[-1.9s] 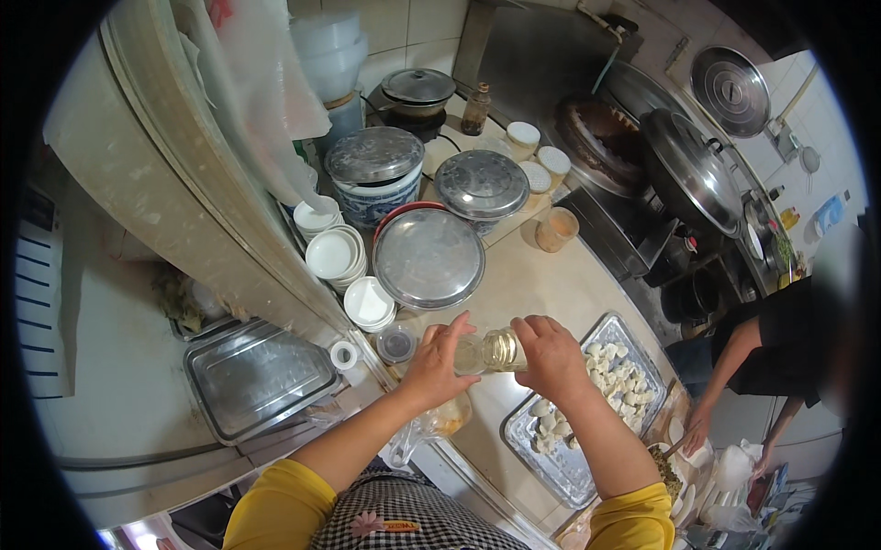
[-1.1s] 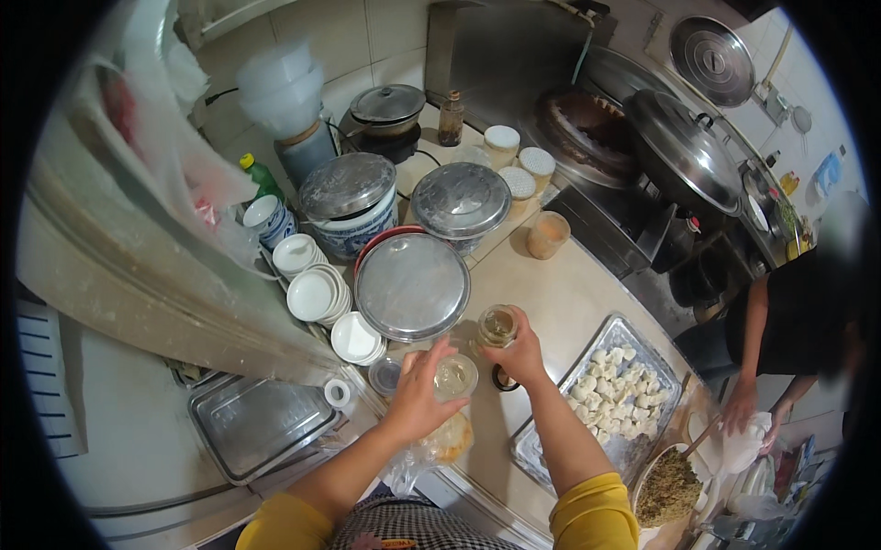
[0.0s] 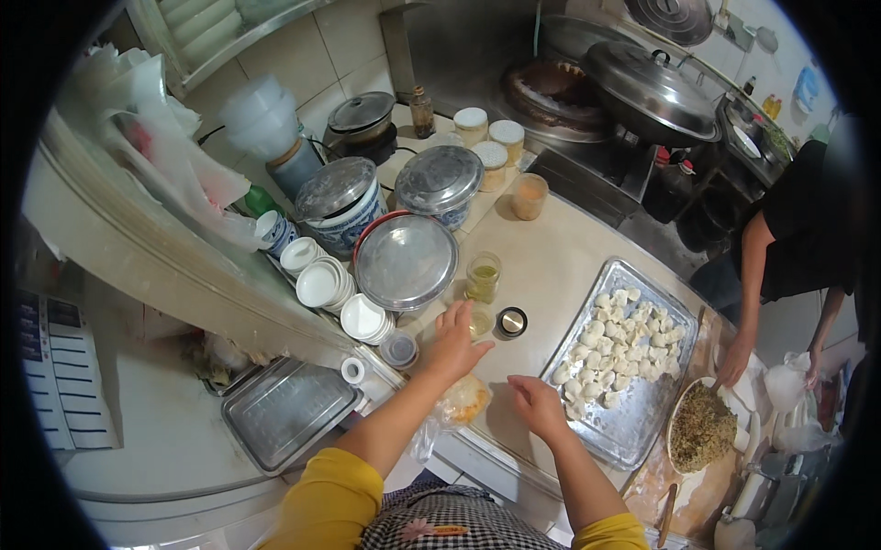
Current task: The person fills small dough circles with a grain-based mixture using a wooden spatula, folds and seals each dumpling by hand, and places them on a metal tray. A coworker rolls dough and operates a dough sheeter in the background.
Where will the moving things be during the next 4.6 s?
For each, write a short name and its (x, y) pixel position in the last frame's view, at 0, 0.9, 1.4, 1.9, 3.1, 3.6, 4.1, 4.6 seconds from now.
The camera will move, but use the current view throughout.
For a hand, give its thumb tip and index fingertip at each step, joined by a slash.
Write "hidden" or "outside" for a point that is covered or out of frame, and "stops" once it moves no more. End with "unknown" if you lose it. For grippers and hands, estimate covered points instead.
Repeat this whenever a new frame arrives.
round black jar lid: (511, 322) (483, 397) (353, 379) hidden hidden hidden hidden hidden
flat wooden spatula: (668, 511) (668, 511) (668, 511) (668, 511) (701, 494) (683, 512) (693, 510) (701, 511)
round dumpling wrapper: hidden hidden hidden hidden (684, 486) (679, 504) (677, 502) (678, 510)
left hand: (485, 342)/(470, 303) (427, 482)/(427, 460) (374, 393)/(361, 363) (369, 389)/(360, 359) (587, 492)/(602, 486) (681, 500)/(679, 500) (679, 494)/(680, 491) (674, 503)/(680, 497)
right hand: (516, 397)/(512, 379) (478, 411)/(490, 368) (446, 503)/(445, 477) (472, 527)/(476, 511) (686, 493)/(685, 491) (682, 513)/(680, 503) (685, 512)/(679, 507) (688, 515)/(686, 511)

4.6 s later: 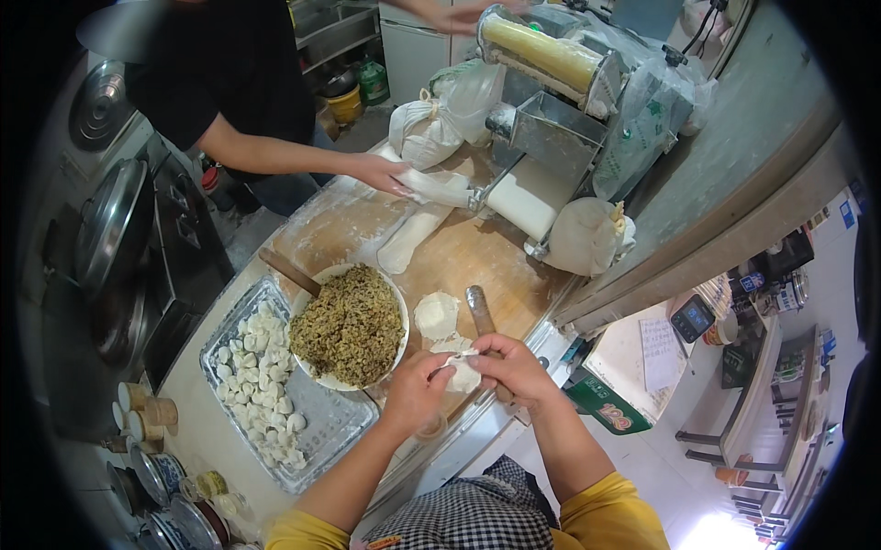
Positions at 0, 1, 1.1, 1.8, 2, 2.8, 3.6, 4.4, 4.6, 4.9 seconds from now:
flat wooden spatula: (485, 324) (470, 456) (458, 455) (439, 437) (435, 437) (363, 458) (309, 385) (313, 398) (321, 392) (311, 412)
round dumpling wrapper: (461, 366) (344, 445) (343, 448) (350, 457) (361, 449) (376, 423) (340, 381) (326, 379) (327, 377) (323, 393)
left hand: (447, 371)/(448, 355) (349, 440)/(355, 430) (344, 444)/(349, 435) (339, 451)/(351, 443) (339, 441)/(365, 434) (351, 414)/(379, 404) (323, 367)/(336, 365) (294, 359)/(322, 346) (294, 357)/(322, 345) (287, 381)/(316, 367)
right hand: (471, 358)/(470, 353) (471, 454)/(461, 431) (472, 458)/(463, 438) (454, 440)/(451, 433) (456, 437)/(452, 429) (410, 468)/(394, 452) (355, 392)/(338, 372) (356, 414)/(343, 389) (358, 402)/(343, 379) (357, 431)/(337, 409)

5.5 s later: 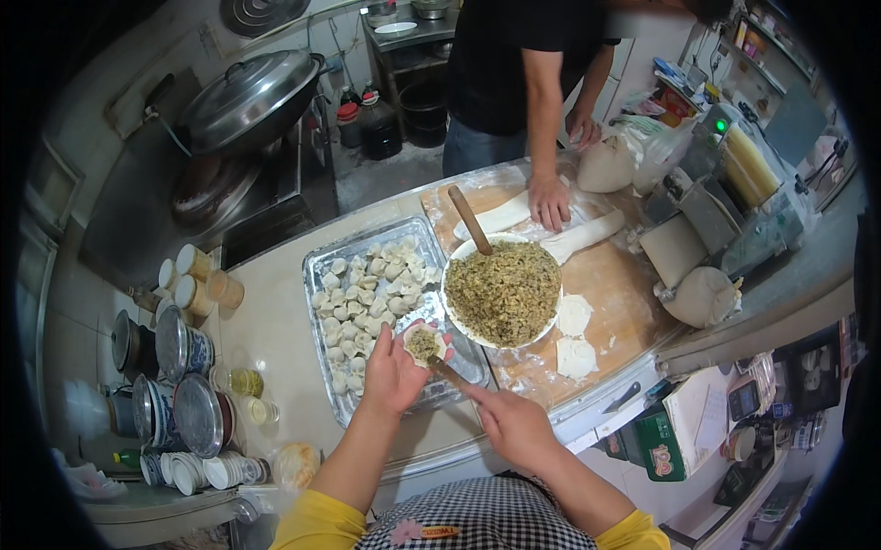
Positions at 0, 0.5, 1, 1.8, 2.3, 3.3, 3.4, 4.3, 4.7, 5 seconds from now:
flat wooden spatula: (452, 375) (510, 353) (526, 360) (539, 347) (536, 368) (497, 396) (512, 385) (609, 309) (613, 339) (625, 308)
round dumpling wrapper: (424, 344) (475, 379) (491, 404) (482, 397) (507, 427) (482, 447) (461, 433) hidden hidden hidden
round dumpling wrapper: (577, 357) (577, 357) (577, 357) (577, 357) (577, 357) (577, 357) (577, 357) (585, 339) (569, 350) (575, 337)
left hand: (385, 323)/(425, 321) (471, 379)/(484, 360) (485, 388)/(503, 385) (464, 377)/(491, 376) (499, 427)/(500, 426) (472, 440)/(471, 436) (451, 426)/(451, 423) (549, 372)/(555, 358) (560, 343)/(567, 342) (565, 330)/(573, 325)
right hand: (479, 410)/(468, 379) (494, 394)/(493, 387) (502, 396)/(500, 385) (503, 396)/(502, 388) (512, 425)/(513, 421) (492, 443)/(488, 435) (507, 423)/(503, 414) (583, 352)/(589, 331) (581, 377)/(590, 353) (609, 341)/(613, 321)

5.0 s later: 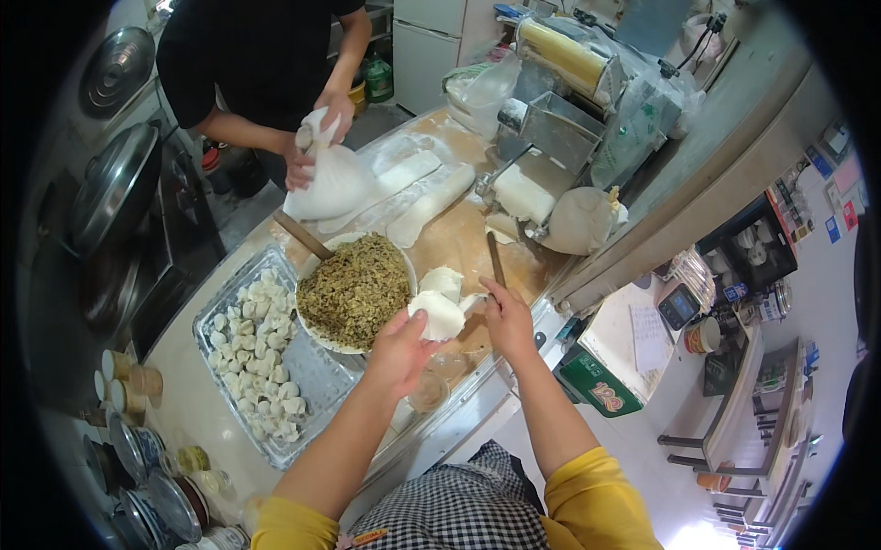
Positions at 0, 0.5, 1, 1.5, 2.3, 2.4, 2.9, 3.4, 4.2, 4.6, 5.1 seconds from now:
flat wooden spatula: (496, 264) (498, 310) (521, 231) (468, 281) (476, 307) (477, 294) (411, 390) (445, 402) (410, 403) (384, 415) (354, 334)
round dumpling wrapper: (436, 316) (417, 351) (391, 381) (378, 378) (387, 387) (390, 387) (391, 386) (372, 397) (386, 395) (366, 384) (349, 369)
round dumpling wrapper: (502, 231) (502, 231) (500, 230) (456, 284) (451, 305) stops
left hand: (424, 312)/(435, 303) (404, 344)/(416, 332) (374, 371)/(387, 359) (363, 372)/(376, 361) (368, 378)/(383, 369) (369, 376)/(385, 370) (367, 377)/(389, 366) (345, 384)/(370, 373) (364, 382)/(388, 372) (342, 374)/(366, 363) (328, 359)/(345, 355)
right hand: (490, 303)/(487, 281) (516, 354)/(499, 321) (517, 251)/(521, 233) (480, 302)/(474, 284) (490, 339)/(491, 335) (483, 338)/(487, 336) (413, 403)/(400, 391) (471, 420)/(457, 403) (440, 438)/(427, 414) (425, 442)/(403, 423) (391, 372)/(366, 346)

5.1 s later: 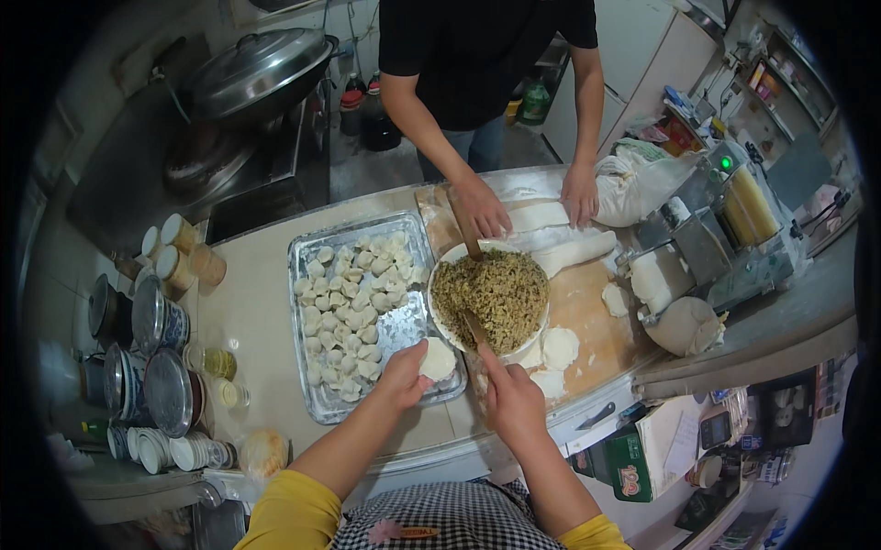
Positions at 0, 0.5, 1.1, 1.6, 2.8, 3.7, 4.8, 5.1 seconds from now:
flat wooden spatula: (478, 334) (458, 325) (463, 354) (450, 336) (447, 382) (517, 358) (518, 353) (504, 363)
round dumpling wrapper: (436, 359) (437, 343) (442, 340) (439, 335) (418, 345) (489, 406) (458, 401) (469, 421)
left hand: (423, 341)/(440, 345) (426, 316)/(440, 323) (423, 301)/(453, 307) (421, 301)/(450, 306) (378, 318)/(423, 322) (467, 399)/(480, 388) (448, 376)/(481, 371) (460, 419)/(459, 413)
right hand: (493, 382)/(485, 350) (470, 355)/(462, 326) (476, 382)/(472, 352) (465, 368)/(459, 342) (466, 412)/(455, 391) (476, 403)/(481, 393) (473, 402)/(478, 395) (475, 420)/(476, 413)

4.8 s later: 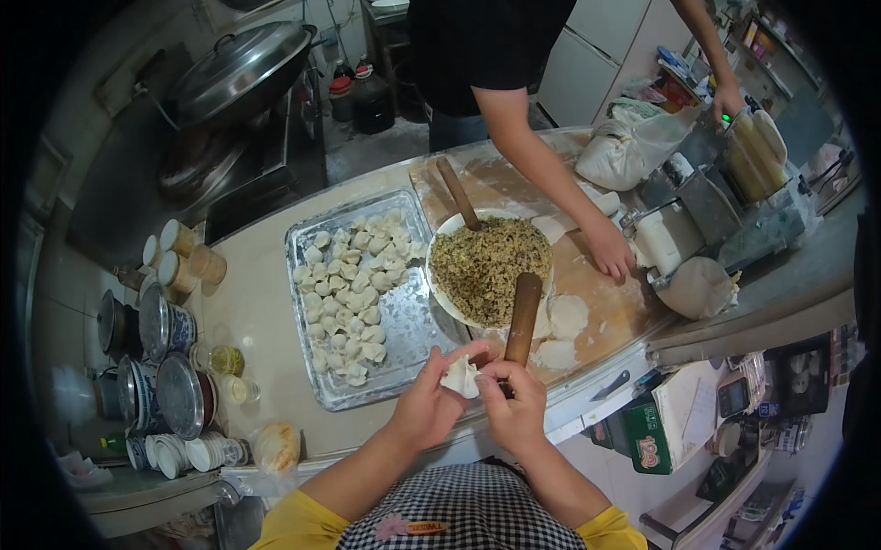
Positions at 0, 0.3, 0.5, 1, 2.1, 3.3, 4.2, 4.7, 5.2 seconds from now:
flat wooden spatula: (522, 323) (509, 334) (505, 355) (467, 384) (587, 303) (510, 391) (467, 384) (459, 279) (451, 299)
round dumpling wrapper: (463, 377) (476, 398) (478, 422) (457, 437) hidden hidden hidden hidden hidden
round dumpling wrapper: (556, 353) (556, 353) (556, 353) (556, 353) (580, 348) (479, 377) (438, 349) (438, 329) (434, 311)
left hand: (450, 352)/(485, 344) (466, 396)/(466, 390) (470, 419)/(467, 415) (448, 438)/(451, 433) (491, 384)/(500, 367) (462, 359)/(484, 356) (422, 335)/(449, 329) (426, 314)/(445, 313) (426, 294)/(437, 296)
right hand: (478, 377)/(483, 369) (482, 396)/(483, 389) (486, 420)/(485, 414) (467, 439)/(466, 429) (567, 348)/(571, 344) (537, 430)/(533, 404) (493, 423)/(486, 399) (480, 328)/(464, 292) (480, 334)/(465, 304)

